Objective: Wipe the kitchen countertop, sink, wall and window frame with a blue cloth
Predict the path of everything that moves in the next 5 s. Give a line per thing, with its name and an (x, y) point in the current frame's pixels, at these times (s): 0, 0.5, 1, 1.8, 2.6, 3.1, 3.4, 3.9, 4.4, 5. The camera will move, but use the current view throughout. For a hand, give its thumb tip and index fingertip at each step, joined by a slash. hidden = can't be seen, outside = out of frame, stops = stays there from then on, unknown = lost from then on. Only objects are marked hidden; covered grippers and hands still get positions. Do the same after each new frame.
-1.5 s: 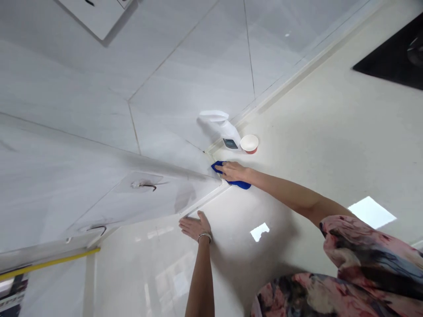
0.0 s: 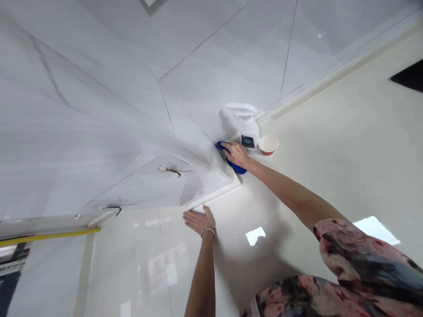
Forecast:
blue cloth: (231, 159) (231, 155) (242, 169) (235, 161) (248, 177) (240, 164) (246, 169) (266, 201) (237, 168) (249, 187)
right hand: (224, 151)/(221, 146) (224, 153)/(220, 149) (229, 164)/(223, 155) (227, 157)/(221, 150) (242, 165)/(239, 160) (230, 154)/(228, 154) (235, 163)/(234, 163) (249, 189)/(246, 189) (227, 158)/(222, 154) (240, 183)/(237, 175)

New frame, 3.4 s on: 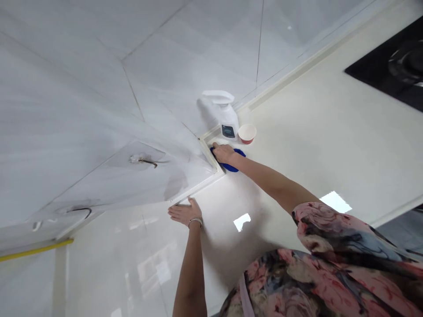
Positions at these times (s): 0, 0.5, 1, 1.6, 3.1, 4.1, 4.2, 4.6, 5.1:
blue cloth: (228, 160) (247, 188) (219, 160) (232, 177) (219, 194) (213, 195) (211, 198) (224, 203) (325, 210)
right hand: (217, 155)/(216, 155) (231, 178)/(228, 179) (209, 151)/(204, 147) (222, 174)/(220, 166) (207, 189)/(207, 184) (198, 195)/(202, 190) (192, 198)/(198, 191) (219, 199)/(218, 194) (331, 204)/(332, 199)

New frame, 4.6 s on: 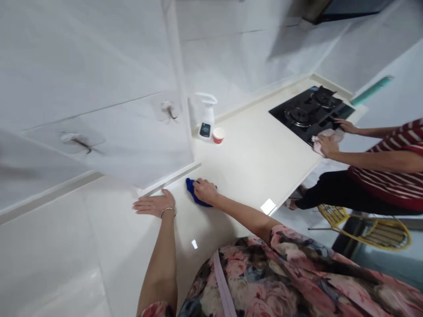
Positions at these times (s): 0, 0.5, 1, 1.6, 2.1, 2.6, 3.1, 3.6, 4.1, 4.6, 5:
blue cloth: (198, 193) (268, 189) (228, 203) (222, 207) (220, 217) (198, 222) (205, 209) (206, 204) (198, 212) (206, 224) (208, 240)
left hand: (162, 191)/(138, 200) (164, 189)/(137, 198) (206, 201)/(200, 190) (219, 216)/(216, 201) (219, 221)/(213, 210) (179, 220)/(174, 208) (174, 229)/(168, 219) (191, 230)/(195, 221) (202, 220)/(204, 220) (182, 221)/(179, 213) (167, 250)/(170, 241)
right hand: (194, 188)/(192, 186) (271, 182)/(271, 181) (221, 204)/(221, 198) (222, 203)/(220, 195) (219, 206)/(220, 197) (216, 212)/(214, 211) (256, 190)/(257, 181) (211, 211)/(207, 203) (214, 202)/(215, 204) (225, 217)/(232, 211) (243, 215)/(250, 212)

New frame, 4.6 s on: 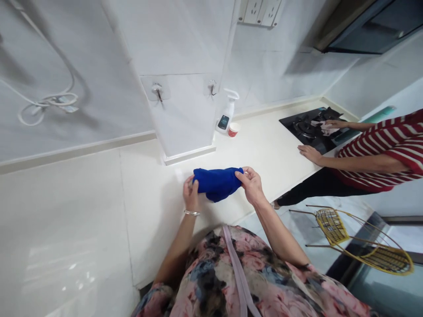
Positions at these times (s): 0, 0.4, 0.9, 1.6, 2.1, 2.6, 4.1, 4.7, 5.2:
blue cloth: (217, 182) (221, 184) (220, 179) (214, 186) (199, 188) (204, 168) (179, 210) (188, 178) (191, 177)
left hand: (198, 179)/(194, 177) (192, 179)/(194, 176) (198, 185)/(202, 184) (218, 187)/(217, 175) (203, 189)/(198, 179) (206, 167)/(203, 161) (186, 207)/(177, 197) (191, 173)/(185, 166) (198, 176)/(191, 166)
right hand: (236, 171)/(240, 174) (250, 171)/(255, 175) (242, 176)/(247, 179) (226, 188)/(224, 178) (208, 190)/(208, 176) (210, 170)/(213, 159) (192, 206)/(181, 195) (212, 189)/(209, 177) (211, 177)/(211, 165)

